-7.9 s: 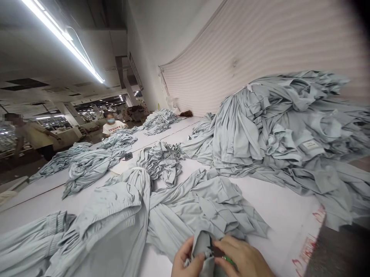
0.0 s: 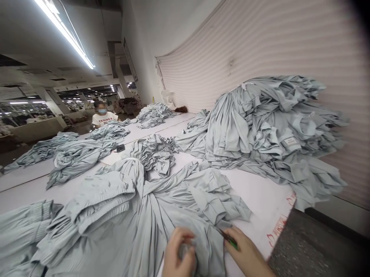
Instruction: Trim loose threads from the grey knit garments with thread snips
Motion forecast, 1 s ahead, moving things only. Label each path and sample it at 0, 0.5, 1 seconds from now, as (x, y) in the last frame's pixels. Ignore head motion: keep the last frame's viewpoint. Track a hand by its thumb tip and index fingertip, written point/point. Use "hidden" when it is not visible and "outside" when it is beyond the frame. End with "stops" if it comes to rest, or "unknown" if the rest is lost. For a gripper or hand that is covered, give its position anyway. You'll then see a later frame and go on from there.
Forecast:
green-handled thread snips: (230, 240) (224, 253) (206, 235)
tied bundle of grey knit trousers: (185, 219) (184, 212) (179, 214)
left hand: (192, 250)/(192, 243) (202, 248)/(204, 253) (193, 244)/(194, 254)
right hand: (225, 240)/(224, 241) (215, 249)/(212, 242) (210, 236)/(204, 233)

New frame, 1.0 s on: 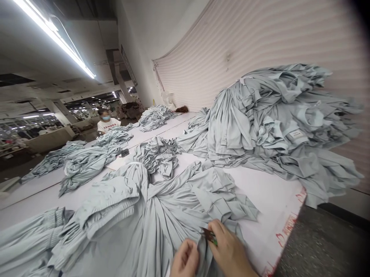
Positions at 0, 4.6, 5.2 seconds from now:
green-handled thread snips: (210, 236) (235, 235) (231, 237)
tied bundle of grey knit trousers: (182, 215) (188, 212) (188, 210)
left hand: (197, 246)/(199, 256) (230, 259)/(221, 243) (203, 227)/(199, 236)
right hand: (215, 236)/(209, 234) (224, 232)/(228, 238) (224, 238)/(219, 235)

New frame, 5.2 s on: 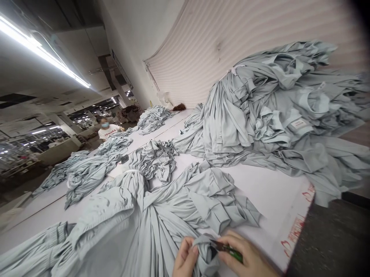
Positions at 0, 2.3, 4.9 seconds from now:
green-handled thread snips: (229, 250) (232, 220) (242, 227)
tied bundle of grey knit trousers: (182, 222) (185, 211) (192, 205)
right hand: (222, 253)/(216, 249) (221, 215)/(228, 226) (234, 226)/(227, 219)

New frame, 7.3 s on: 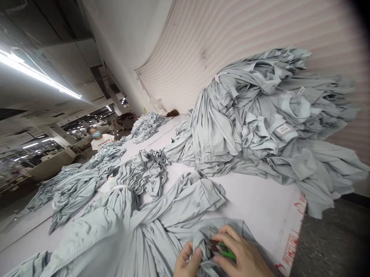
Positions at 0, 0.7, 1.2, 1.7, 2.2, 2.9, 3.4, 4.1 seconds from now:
green-handled thread snips: (224, 251) (225, 256) (225, 256) (224, 255) (238, 222) (235, 236) (241, 243) (213, 187)
tied bundle of grey knit trousers: (176, 232) (177, 235) (178, 234) (178, 233) (182, 232) (177, 229) (178, 231) (173, 209)
right hand: (220, 251)/(214, 244) (229, 256)/(219, 248) (227, 254)/(217, 248) (220, 250)/(217, 252) (230, 220)/(231, 225) (231, 239)/(225, 231) (234, 241)/(229, 243) (209, 188)/(208, 190)

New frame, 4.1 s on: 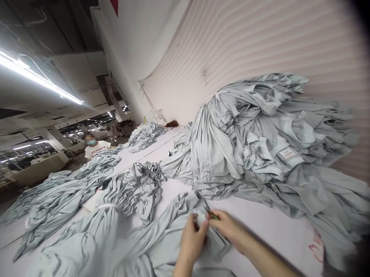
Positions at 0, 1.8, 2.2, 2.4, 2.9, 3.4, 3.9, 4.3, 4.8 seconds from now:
green-handled thread snips: (213, 215) hidden (219, 275) (220, 274) (224, 276) (220, 224) (219, 229) (221, 254) (220, 262)
tied bundle of grey knit trousers: (165, 242) (163, 251) (162, 253) (162, 252) (163, 250) (162, 245) (163, 241) (166, 242) (167, 242)
left hand: (204, 219)/(199, 216) (196, 272)/(191, 245) (196, 269)/(191, 249) (198, 273)/(192, 250) (197, 269)/(193, 250) (201, 239)/(200, 234) (204, 244)/(205, 244) (189, 244)/(189, 245) (191, 243)/(191, 245)

